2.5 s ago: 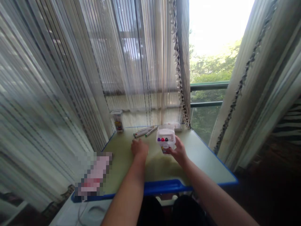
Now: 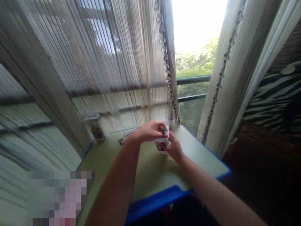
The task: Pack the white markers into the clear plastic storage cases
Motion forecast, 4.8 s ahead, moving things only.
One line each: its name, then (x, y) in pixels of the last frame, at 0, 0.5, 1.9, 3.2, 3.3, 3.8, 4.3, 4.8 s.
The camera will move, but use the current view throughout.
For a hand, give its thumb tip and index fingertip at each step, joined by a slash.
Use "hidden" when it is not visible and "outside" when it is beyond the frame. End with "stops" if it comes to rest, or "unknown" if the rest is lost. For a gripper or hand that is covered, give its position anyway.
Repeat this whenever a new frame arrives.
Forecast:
left hand: (169, 136)/(168, 134) (168, 135)/(168, 135) (164, 133)/(162, 133) (160, 129)/(156, 131) (158, 130)/(157, 131) (154, 132)/(161, 131) (157, 133)/(162, 130) (140, 126)/(143, 124)

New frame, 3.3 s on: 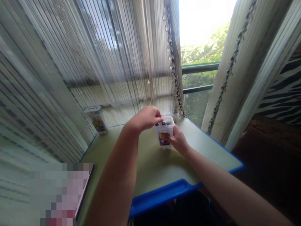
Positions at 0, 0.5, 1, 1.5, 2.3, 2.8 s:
white marker with green cap: hidden hidden hidden (142, 126) (145, 124) (156, 98)
left hand: (163, 120)/(161, 122) (158, 123)/(166, 121) (161, 123)/(167, 120) (142, 117)/(146, 116) (143, 127)/(142, 126) (159, 107)/(156, 106)

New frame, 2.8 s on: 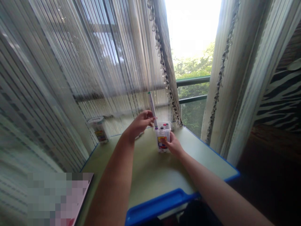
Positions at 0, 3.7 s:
white marker with green cap: (153, 110) (158, 138)
left hand: (156, 118)/(154, 116) (157, 142)/(159, 138)

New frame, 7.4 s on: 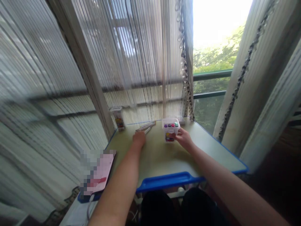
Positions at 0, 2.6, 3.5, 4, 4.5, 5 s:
white marker with green cap: (176, 125) (182, 136) (184, 136) stops
white marker with dark blue cap: (140, 130) (188, 150) (178, 141) (175, 138) stops
left hand: (144, 133)/(145, 133) (170, 137)/(167, 129) (170, 138)/(169, 131) (174, 140)/(170, 131) stops
right hand: (170, 134)/(171, 130) (187, 152)/(184, 146) (178, 144)/(175, 139) (178, 144)/(176, 137) (184, 136)/(183, 134) (187, 137)/(182, 133)

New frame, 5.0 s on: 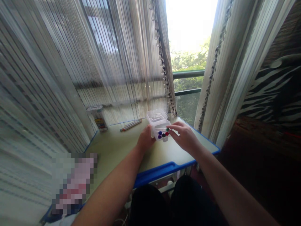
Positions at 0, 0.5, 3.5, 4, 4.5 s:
clear plastic marker case with hinged lid: (159, 126) (157, 125) (125, 123) stops
white marker with green cap: (168, 129) (166, 129) (128, 125) stops
white marker with dark blue cap: (160, 132) (158, 132) (125, 128) stops
white marker with orange cap: (131, 127) (131, 127) (136, 112) (134, 112) (131, 118)
left hand: (158, 135)/(155, 128) (158, 135)/(155, 127) (127, 125)/(122, 123) stops
right hand: (170, 130)/(166, 127) (168, 130)/(165, 128) (144, 107)/(140, 108) (137, 117)/(132, 117) (134, 122)/(128, 122)

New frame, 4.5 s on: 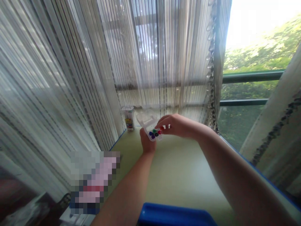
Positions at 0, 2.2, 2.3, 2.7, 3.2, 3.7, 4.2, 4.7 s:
white marker with gray-teal cap: hidden (164, 132) (162, 132) (157, 131) (159, 132) (157, 131) (156, 130) (154, 130)
white marker with green cap: (154, 131) (155, 132) (154, 131) (149, 130) (153, 130) (151, 130) (149, 129) (148, 129)
white marker with orange cap: (159, 129) (160, 130) (159, 130) (153, 129) (154, 129) (152, 128) stops
white marker with light blue cap: hidden hidden hidden (161, 130) (160, 135) (158, 141) (161, 139) (166, 114)
right hand: (162, 132)/(155, 131) (165, 120)/(161, 121) (169, 117)/(164, 116) (167, 137)/(164, 136) (166, 133)/(162, 129) (166, 134)/(164, 134) (170, 133)/(166, 133) (174, 114)/(172, 112)

